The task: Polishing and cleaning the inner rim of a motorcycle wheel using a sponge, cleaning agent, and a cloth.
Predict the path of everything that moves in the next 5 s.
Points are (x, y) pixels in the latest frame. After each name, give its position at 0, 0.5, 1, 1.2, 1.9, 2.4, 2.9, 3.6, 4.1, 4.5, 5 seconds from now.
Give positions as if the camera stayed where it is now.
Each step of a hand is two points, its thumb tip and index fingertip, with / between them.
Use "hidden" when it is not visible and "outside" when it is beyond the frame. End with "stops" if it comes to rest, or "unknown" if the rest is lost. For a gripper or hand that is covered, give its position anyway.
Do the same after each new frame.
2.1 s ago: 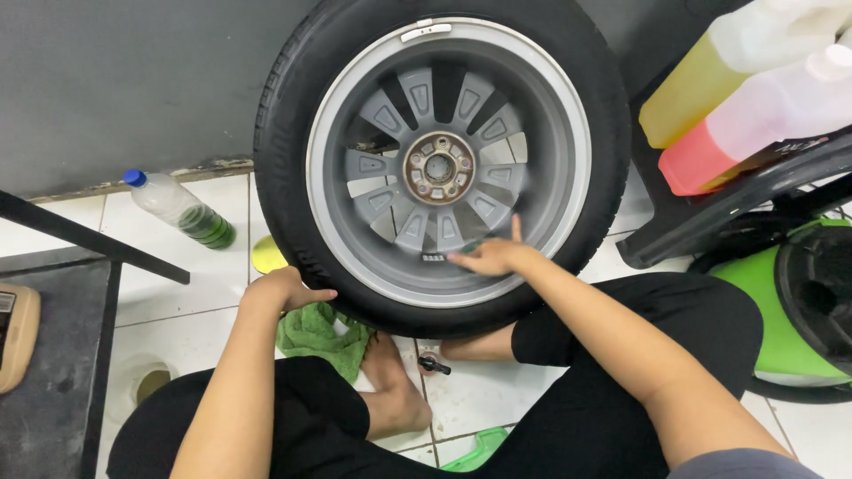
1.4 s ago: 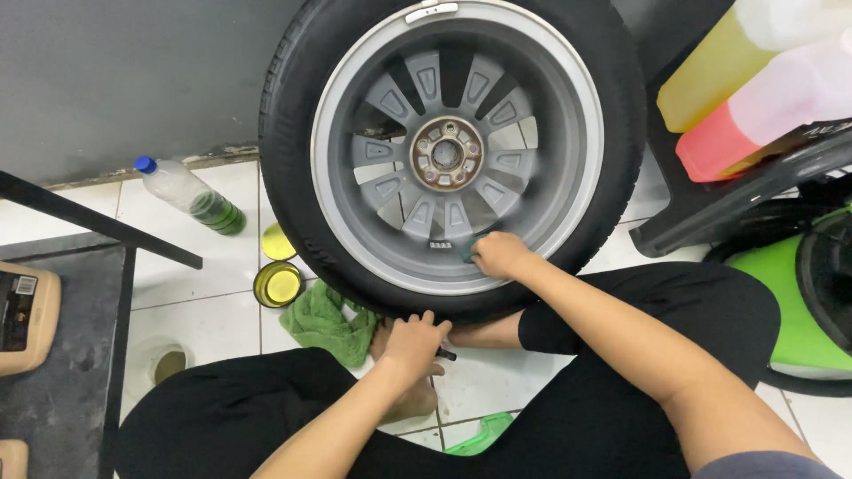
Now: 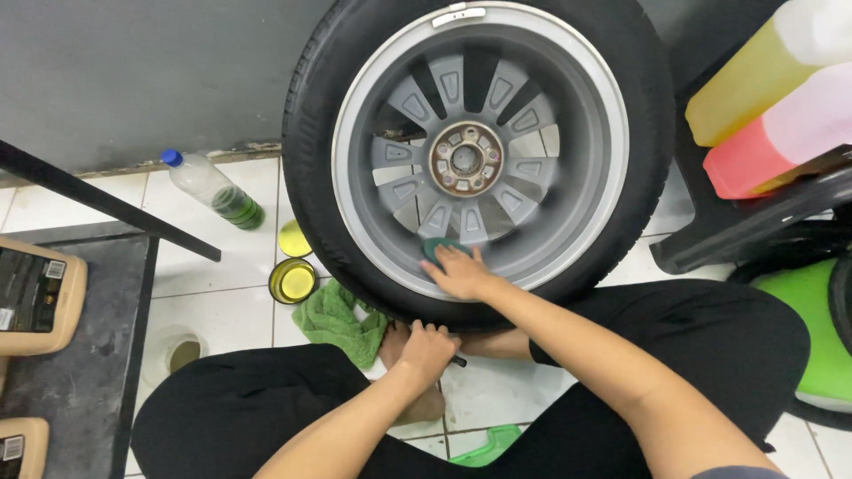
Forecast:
round dark green sponge pad: (443, 250) (401, 246) (395, 237) (399, 243) (361, 172) (465, 264) (507, 210) (515, 208) (522, 214) (524, 202) (547, 179)
left hand: (437, 355)/(449, 343) (434, 373)/(443, 347) (445, 388)/(444, 347) (452, 374)/(440, 350) (457, 388)/(439, 355) (464, 382)/(443, 349) (459, 378)/(440, 349) (460, 374)/(444, 350) (462, 374)/(445, 350) (457, 379)/(443, 351) (447, 389)/(430, 362)
right hand: (423, 261)/(434, 249) (396, 271)/(395, 244) (395, 258)/(391, 238) (384, 267)/(396, 240) (361, 180)/(366, 173) (464, 282)/(481, 274) (495, 202)/(513, 189) (515, 226)/(515, 224) (528, 219)/(526, 221) (534, 216)/(527, 216) (543, 202)/(545, 201)

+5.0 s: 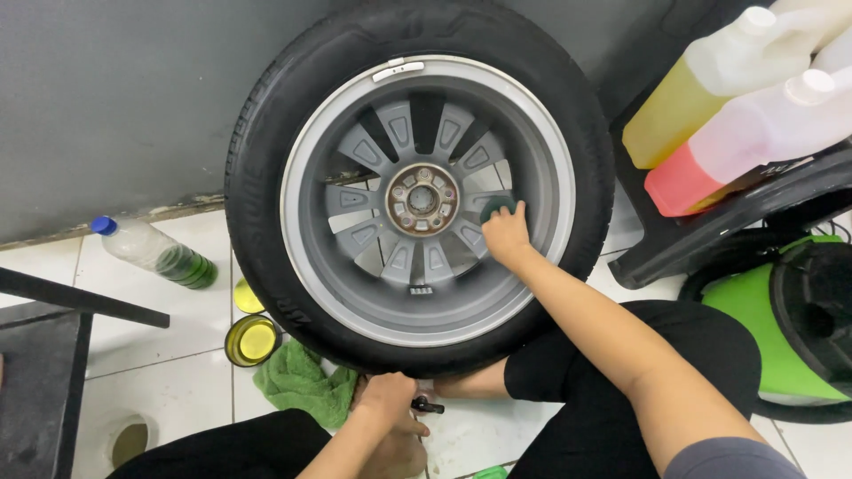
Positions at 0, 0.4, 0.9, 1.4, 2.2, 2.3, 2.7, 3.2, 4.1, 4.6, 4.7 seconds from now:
round dark green sponge pad: (497, 210) (498, 218) (429, 298) (436, 293) (446, 276) (460, 247) (479, 236) (466, 218) (500, 207) (476, 226) (471, 214)
left hand: (421, 435)/(401, 409) (420, 439)/(396, 410) (411, 417)/(410, 406) (414, 420)/(407, 403) (414, 422)/(408, 401) (414, 421)/(407, 400) (413, 421)/(407, 403) (416, 424)/(414, 399) stops
right hand: (495, 232)/(497, 230) (495, 243)/(496, 239) (443, 312)/(434, 298) (442, 308)/(445, 296) (462, 276)/(456, 272) (457, 246)/(455, 239) (483, 255)/(485, 258) (476, 219)/(478, 218) (496, 225)/(497, 225) (480, 246)/(479, 236) (477, 225)/(467, 203)

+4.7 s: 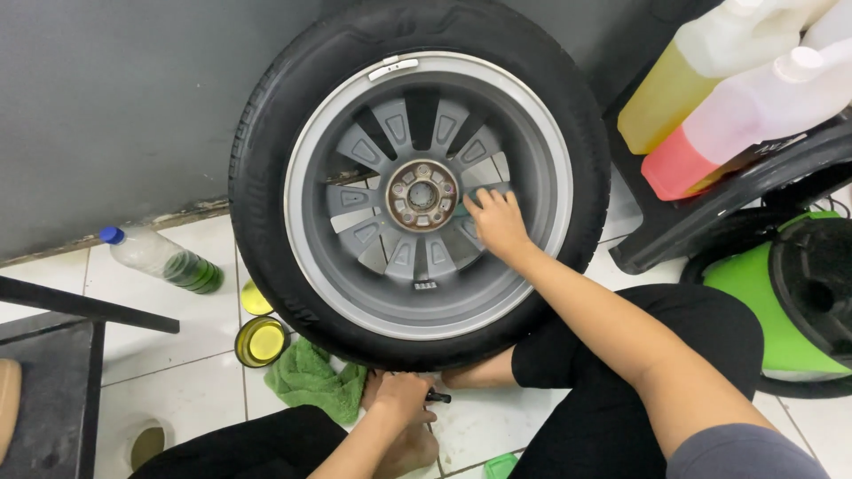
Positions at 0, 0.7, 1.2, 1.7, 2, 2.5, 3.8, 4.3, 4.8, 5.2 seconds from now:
round dark green sponge pad: (473, 205) (438, 266) (397, 267) (385, 273) (380, 283) (392, 242) (397, 261) (408, 258) (457, 234) (468, 230)
left hand: (428, 418)/(423, 396) (429, 416)/(427, 385) (426, 408)/(420, 391) (425, 410)/(421, 392) (427, 410)/(423, 392) (427, 409)/(423, 389) (427, 406)/(423, 389) (419, 391)/(420, 392) stops
right hand: (479, 216)/(468, 194) (451, 278)/(447, 277) (411, 265)/(400, 254) (399, 272)/(386, 258) (385, 294)/(383, 283) (412, 256)/(395, 234) (414, 268)/(398, 253) (429, 259)/(403, 247) (462, 241)/(460, 235) (478, 239)/(476, 238)

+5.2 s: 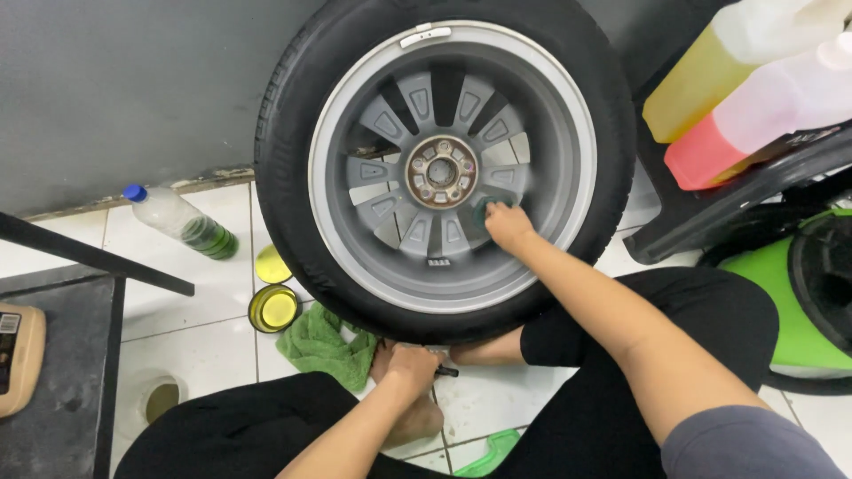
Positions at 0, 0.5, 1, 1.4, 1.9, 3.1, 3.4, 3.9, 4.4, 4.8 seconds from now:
round dark green sponge pad: (489, 210) (508, 180) (453, 267) (422, 318) (349, 350) (286, 298) (315, 279) (323, 268) (323, 268) hidden
small spray bottle with black trigger: (441, 362) (442, 365) (435, 344) (318, 272) (231, 278) (198, 273) (212, 277) (260, 319) (419, 259) (523, 270)
open round tin of yellow polish: (274, 309) (274, 309) (274, 309) (274, 309) (274, 309) (273, 301) (309, 281) (320, 269) (320, 269) hidden
left hand: (429, 369)/(431, 363) (430, 371)/(429, 368) (427, 339)/(417, 346) (293, 249)/(297, 275) (195, 255)/(210, 274) (181, 263)/(187, 280) (203, 276)/(208, 289) (240, 305)/(236, 305) (426, 263)/(413, 266) (366, 245)/(355, 238)
right hand: (496, 221)/(494, 221) (518, 198)/(510, 188) (475, 284)/(463, 280) (442, 318)/(426, 309) (351, 354)/(337, 345) (271, 317)/(282, 311) (305, 308)/(303, 297) (331, 343)/(301, 307) (421, 288)/(416, 220) (517, 219)/(509, 208)

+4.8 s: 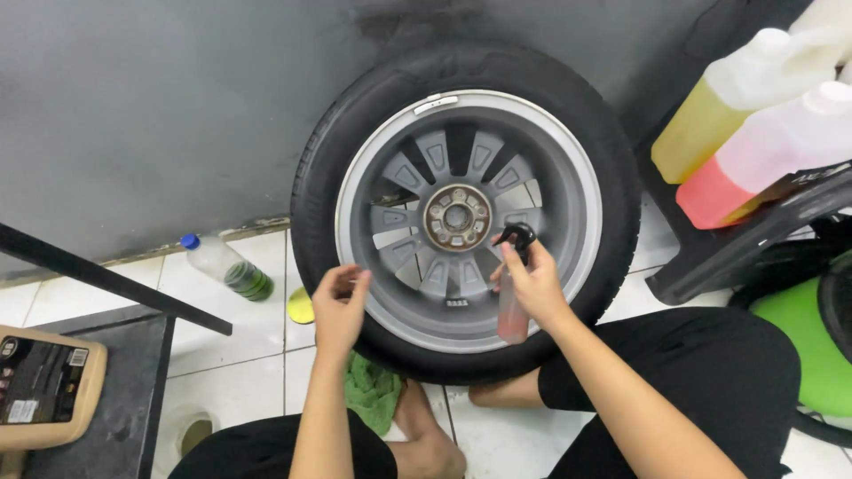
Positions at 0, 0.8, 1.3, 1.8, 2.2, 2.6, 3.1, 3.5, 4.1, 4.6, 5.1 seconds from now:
small spray bottle with black trigger: (514, 293) (448, 278) (418, 267) (375, 259) (482, 258) (545, 254) (593, 216) (599, 239) (399, 309) (425, 368) (422, 378)
left hand: (369, 276)/(359, 270) (332, 276)/(288, 286) (327, 277)/(278, 284) (328, 274)/(285, 281) (333, 278)/(286, 286) (333, 280)/(285, 290) (330, 288)/(284, 297) (329, 289)/(281, 298) (326, 333)/(312, 343) (378, 376)/(347, 369) (386, 393)/(363, 372)
right hand: (505, 245)/(497, 236) (436, 286)/(455, 306) (416, 282)/(429, 308) (367, 228)/(364, 259) (472, 275)/(498, 280) (520, 255)/(543, 263) (559, 207)/(575, 199) (565, 226)/(576, 216) (450, 295)/(457, 296) (456, 394)/(442, 390) (457, 405)/(437, 391)

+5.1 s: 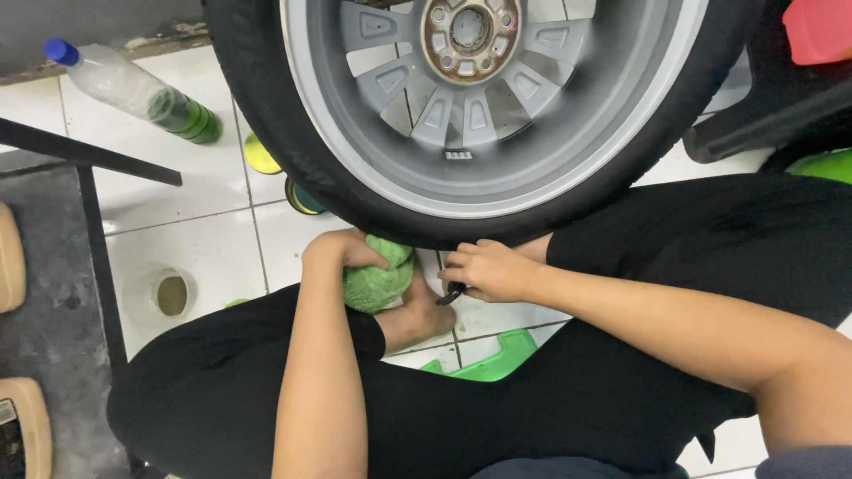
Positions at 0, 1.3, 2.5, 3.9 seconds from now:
small spray bottle with black trigger: (461, 283) (343, 236) stops
green microfiber cloth: (378, 275) (345, 68) (504, 171) (433, 146)
left hand: (393, 275)/(365, 248) (311, 92)/(248, 76) (243, 169)/(279, 162) (384, 225)/(356, 215)
right hand: (472, 291)/(450, 276) (337, 112)/(349, 63) (485, 187)/(479, 165) (434, 185)/(439, 156)

